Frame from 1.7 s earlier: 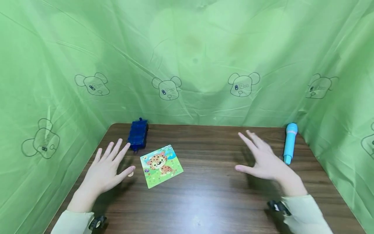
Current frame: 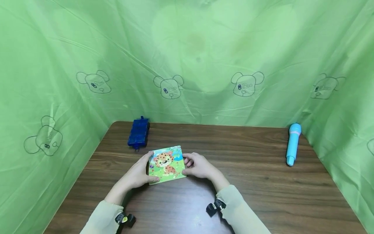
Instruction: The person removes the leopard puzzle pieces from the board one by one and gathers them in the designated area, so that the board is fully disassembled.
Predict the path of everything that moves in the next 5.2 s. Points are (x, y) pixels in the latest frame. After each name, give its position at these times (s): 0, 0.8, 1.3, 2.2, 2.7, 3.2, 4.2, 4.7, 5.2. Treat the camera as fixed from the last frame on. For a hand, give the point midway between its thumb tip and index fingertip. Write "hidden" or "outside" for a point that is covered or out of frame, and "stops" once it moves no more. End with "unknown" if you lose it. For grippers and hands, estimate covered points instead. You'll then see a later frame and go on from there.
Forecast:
leopard puzzle board: (167, 164) (184, 161) stops
left hand: (154, 166) (171, 157) (171, 158) unknown
right hand: (181, 165) (197, 160) (195, 160) (192, 154) stops

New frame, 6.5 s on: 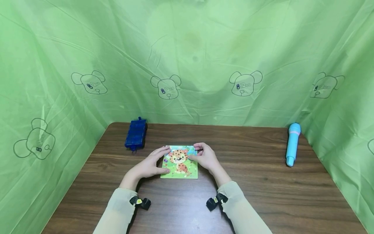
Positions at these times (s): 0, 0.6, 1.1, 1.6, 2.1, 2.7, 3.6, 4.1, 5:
blue-green corner puzzle piece: (191, 151) (192, 151) (191, 151) (192, 151) (192, 151) (196, 146) (252, 142) (256, 143) (260, 144)
right hand: (190, 153) (190, 154) (190, 154) (191, 153) (192, 151) (197, 146) (257, 139) (261, 141) (261, 143)

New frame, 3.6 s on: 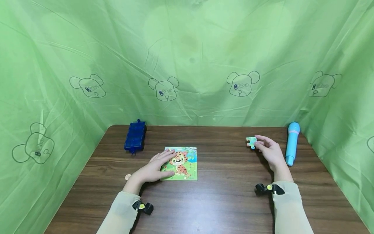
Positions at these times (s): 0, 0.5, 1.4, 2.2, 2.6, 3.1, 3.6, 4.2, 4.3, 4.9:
blue-green corner puzzle piece: (251, 142) (255, 143) (259, 144) stops
right hand: (256, 139) (260, 141) (260, 143) (226, 139) (190, 153) (181, 156) (182, 156) (182, 155) stops

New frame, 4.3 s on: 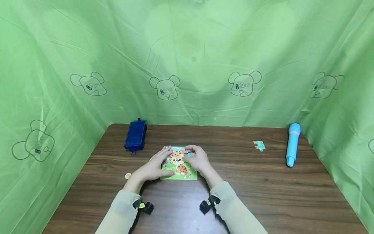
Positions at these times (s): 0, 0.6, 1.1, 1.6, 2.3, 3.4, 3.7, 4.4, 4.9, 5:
orange spotted puzzle piece: (180, 153) (180, 153) (181, 152) (183, 150) (187, 146) (245, 143) stops
right hand: (183, 154) (183, 152) (183, 151) (185, 150) (191, 144) (250, 142) stops

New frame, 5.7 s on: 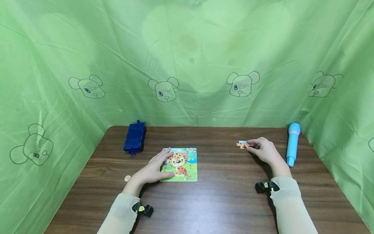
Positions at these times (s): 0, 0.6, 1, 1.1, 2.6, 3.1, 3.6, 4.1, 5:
right hand: (247, 146) (223, 141) (184, 151) (181, 152) (172, 158) (172, 156) (172, 156) (172, 155) (175, 154)

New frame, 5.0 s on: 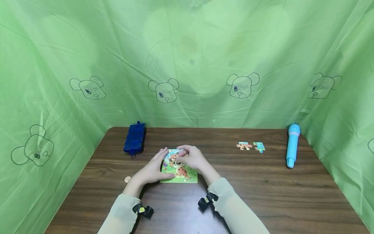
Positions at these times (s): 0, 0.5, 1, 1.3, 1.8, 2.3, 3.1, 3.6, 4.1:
blue and orange corner puzzle piece: (174, 155) (194, 143) (219, 142) (225, 144) (227, 143) (227, 144) (227, 145) (226, 145) hidden
right hand: (175, 155) (196, 144) (221, 142) (228, 144) (230, 143) (231, 144) (230, 145) (230, 145) (214, 143)

